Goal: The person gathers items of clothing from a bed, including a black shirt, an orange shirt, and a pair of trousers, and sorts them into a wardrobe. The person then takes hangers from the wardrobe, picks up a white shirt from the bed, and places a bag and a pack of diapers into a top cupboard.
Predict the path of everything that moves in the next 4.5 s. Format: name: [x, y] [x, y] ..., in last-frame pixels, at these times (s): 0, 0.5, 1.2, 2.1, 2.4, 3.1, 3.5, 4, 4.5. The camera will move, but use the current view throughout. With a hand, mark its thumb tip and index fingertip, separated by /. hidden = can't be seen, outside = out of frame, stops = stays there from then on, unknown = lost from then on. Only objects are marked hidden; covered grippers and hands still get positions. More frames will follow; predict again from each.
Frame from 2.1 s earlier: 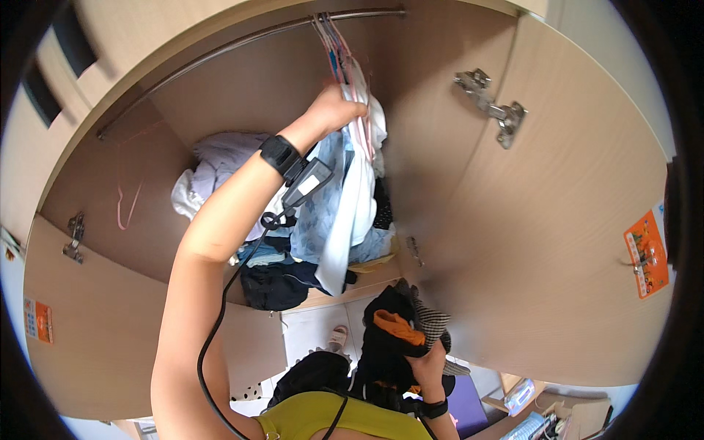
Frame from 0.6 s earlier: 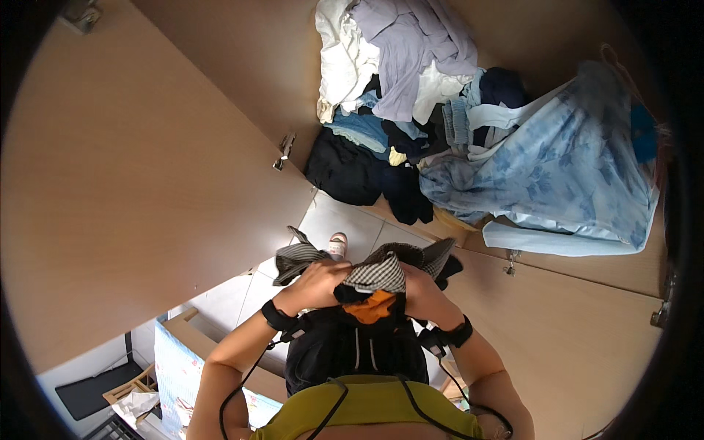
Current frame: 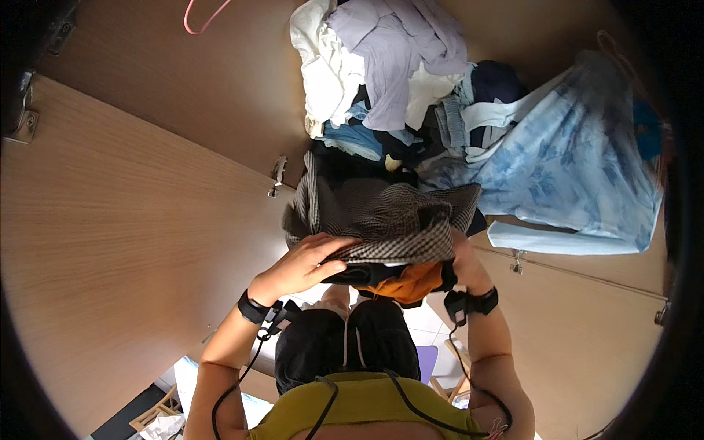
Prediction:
black and orange folded shirts: [401, 280] [389, 283] [388, 319] [426, 253] [399, 192] [346, 164] stops
checked trousers: [380, 222] [372, 232] [347, 272] [301, 322] [308, 339] [320, 318] [346, 313] [377, 326] [382, 267]
left hand: [348, 274]/[355, 239] [341, 299]/[346, 299] [338, 315]/[354, 319] [304, 359]/[302, 352] [312, 377]/[305, 364] [329, 362]/[324, 354] [320, 354]/[325, 342] [352, 356]/[361, 350] [282, 296]/[270, 279]
right hand: [429, 272]/[423, 243] [412, 266]/[418, 196] [406, 316]/[383, 280] [462, 262]/[443, 227] [403, 178]/[380, 154] [353, 192]/[351, 172] [398, 262]/[383, 238] [415, 334]/[382, 317] [397, 252]/[380, 235]

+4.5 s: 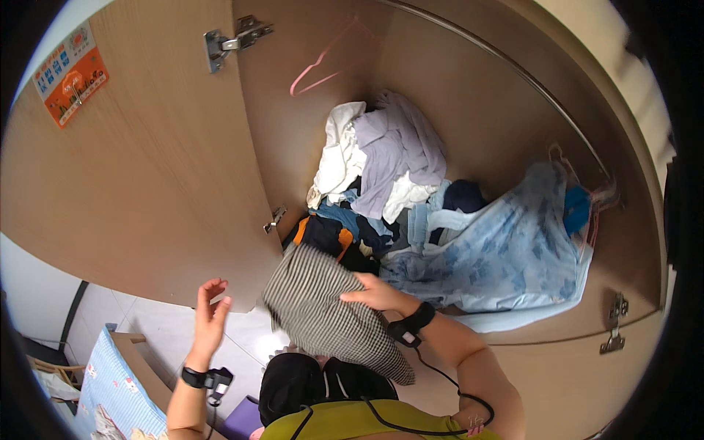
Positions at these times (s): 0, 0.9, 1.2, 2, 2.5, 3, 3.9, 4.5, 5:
checked trousers: [328, 311] [311, 300] [303, 301] [315, 303] [314, 300] [323, 308] [334, 301] [310, 269] [293, 243]
lavender garment: [396, 148] [409, 165] [485, 172] [484, 201] hidden hidden hidden hidden hidden
white shirt: [339, 152] [339, 152] [339, 152] [358, 153] [466, 207] [418, 190] stops
small black garment: hidden [382, 123] [382, 123] [397, 129] [531, 195] [473, 169] stops
folded black garment: hidden hidden hidden hidden [355, 157] [354, 158] [384, 140] [321, 263] [321, 275]
left hand: [235, 302]/[230, 288] [281, 325]/[287, 328] [278, 329]/[274, 313] [306, 334]/[291, 314] [306, 328]/[295, 312] [328, 340]/[311, 318] [327, 311]/[317, 300] [296, 290]/[296, 280] [295, 311]/[290, 298]
right hand: [344, 299]/[334, 286] [405, 149]/[412, 136] [519, 172]/[522, 154] [418, 153]/[409, 146] [527, 199]/[531, 192] [366, 169]/[387, 154] [431, 123]/[428, 125] [369, 264]/[355, 254] [361, 274]/[344, 254]

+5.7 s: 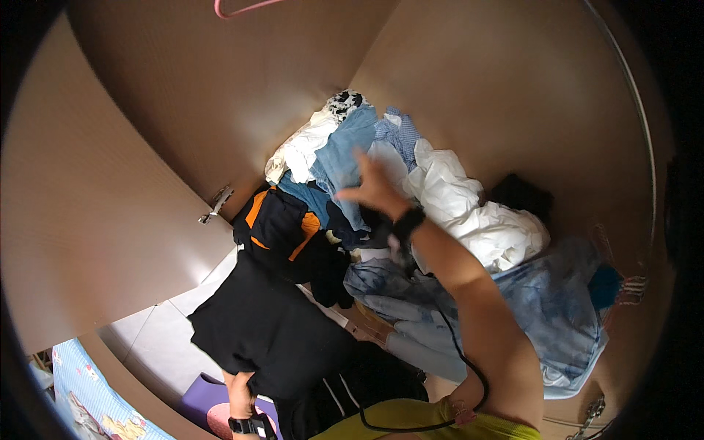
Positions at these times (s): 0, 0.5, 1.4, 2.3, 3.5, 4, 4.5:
folded black garment: [267, 328] [266, 320] [268, 319] [270, 315] [279, 288] [358, 122] [354, 109]
blue striped garment: [398, 134] [457, 161] [448, 166] stops
blue jeans: [344, 154] [344, 154] [344, 154] [360, 138] [347, 160] stops
light blue denim shorts: [419, 283] [419, 283] [419, 283] [419, 283] [419, 283] [419, 283] [437, 192]
left hand: [251, 372]/[235, 345] [253, 360]/[236, 336] [247, 356]/[228, 335] [262, 362]/[242, 335] [263, 346]/[251, 306] [344, 105]/[345, 50] [331, 126]/[362, 102]
right hand: [345, 208]/[345, 171] [464, 190]/[464, 187] [421, 195]/[423, 197] [362, 172]/[371, 154] [341, 227]/[335, 207] [356, 184]/[359, 164] [408, 211]/[427, 198]

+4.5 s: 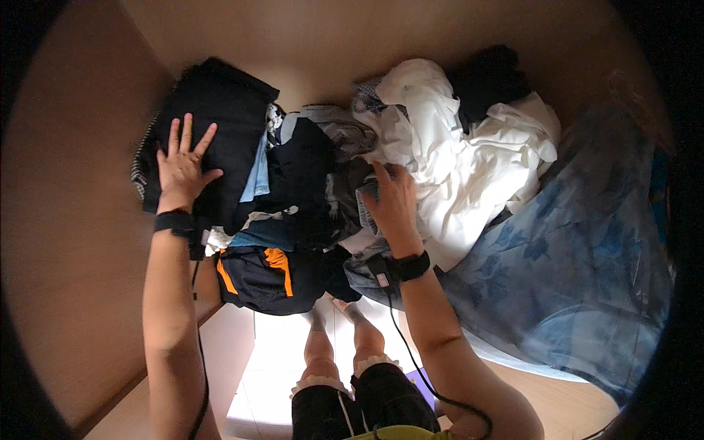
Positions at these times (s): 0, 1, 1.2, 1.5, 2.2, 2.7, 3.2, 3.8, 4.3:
checked trousers: [141, 165] [148, 187] [148, 187] [148, 187] [148, 187] [148, 187] hidden hidden hidden
white shirt: [462, 159] [462, 159] [462, 159] [462, 159] [462, 159] [462, 159] [429, 152] [341, 92] [341, 121]
small black garment: [487, 80] [487, 80] [487, 80] [487, 80] [487, 80] [487, 80] [476, 86] outside [184, 82]
light blue denim shorts: [372, 198] [438, 216] [427, 275] [419, 414] [319, 407] [301, 380] [186, 141] [169, 180] [169, 180]
left hand: [212, 174]/[216, 121] [296, 327]/[290, 307] [337, 347]/[315, 316] [378, 389]/[318, 368] [272, 410]/[249, 373] [208, 365]/[188, 345] [201, 182]/[194, 139] [252, 181]/[239, 117] [292, 173]/[294, 131]
right hand: [368, 192]/[381, 159] [464, 175]/[462, 166] [502, 201]/[482, 189] [494, 402]/[475, 375] [350, 395]/[356, 338] [359, 348]/[375, 315] [461, 139]/[499, 110] [244, 71]/[267, 37] [440, 165]/[455, 148]

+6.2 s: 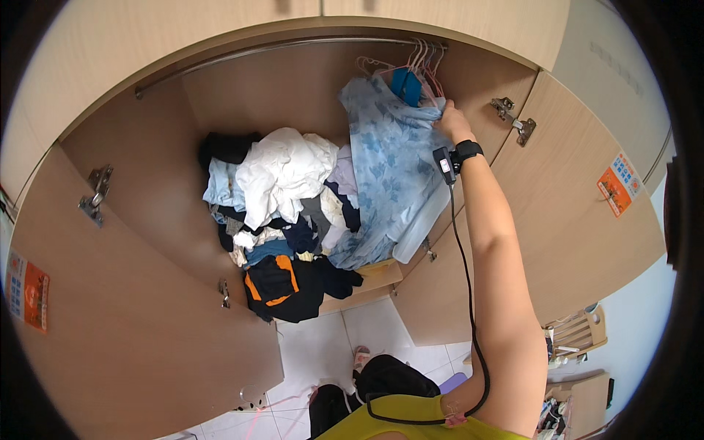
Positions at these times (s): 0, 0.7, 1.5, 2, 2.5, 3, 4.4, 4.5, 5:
hanging blue clothes: [396, 165] [380, 178] stops
pink wire hanger: [269, 416] [244, 410] [351, 387] [468, 428] outside outside outside outside outside
bunch of pastel hangers: hidden hidden hidden [539, 412] [539, 412] [539, 412] [568, 414] [568, 422] outside
left hand: outside [185, 434]/[196, 429] [348, 413]/[345, 413] [461, 426]/[460, 429] outside [514, 398]/[513, 398] [564, 410]/[563, 407] [564, 416]/[563, 414] outside
right hand: [439, 119]/[451, 102] [558, 316]/[572, 313] [428, 403]/[443, 377] [481, 436]/[463, 435] outside outside outside outside outside

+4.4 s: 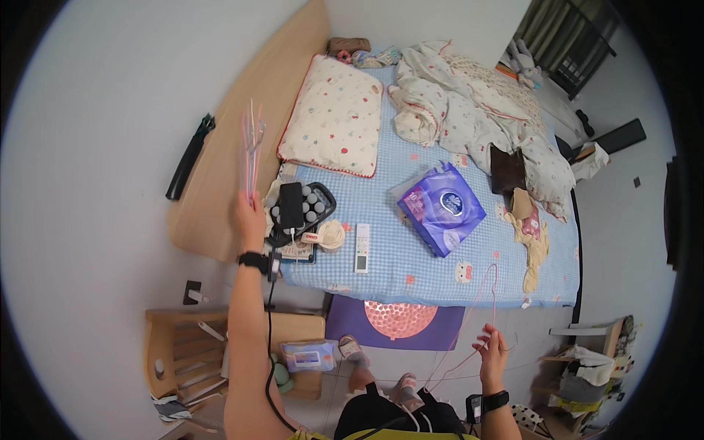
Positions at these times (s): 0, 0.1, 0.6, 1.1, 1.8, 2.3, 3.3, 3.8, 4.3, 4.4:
pink wire hanger: [471, 328] [479, 321] [543, 339] [595, 343] [613, 307] [619, 288] [626, 204] [616, 154] hidden hidden
bunch of pastel hangers: [251, 159] [275, 160] [508, 312] [570, 328] [601, 300] [607, 280] [610, 193] [611, 152] [567, 114] [559, 119]
left hand: [259, 194]/[254, 199] [284, 209]/[280, 211] [500, 348]/[496, 350] [570, 342]/[565, 346] [600, 303]/[597, 308] [607, 284]/[605, 287] [614, 206]/[612, 208] [607, 164]/[605, 161] [596, 163]/[595, 162] [596, 167]/[594, 167]
right hand: [497, 330]/[488, 326] [504, 324]/[495, 318] [557, 303]/[554, 294] [609, 321]/[602, 323] [612, 301]/[611, 302] [621, 289]/[619, 289] [627, 200]/[625, 199] [615, 141]/[614, 143] [571, 121]/[571, 122] [564, 130]/[563, 130]

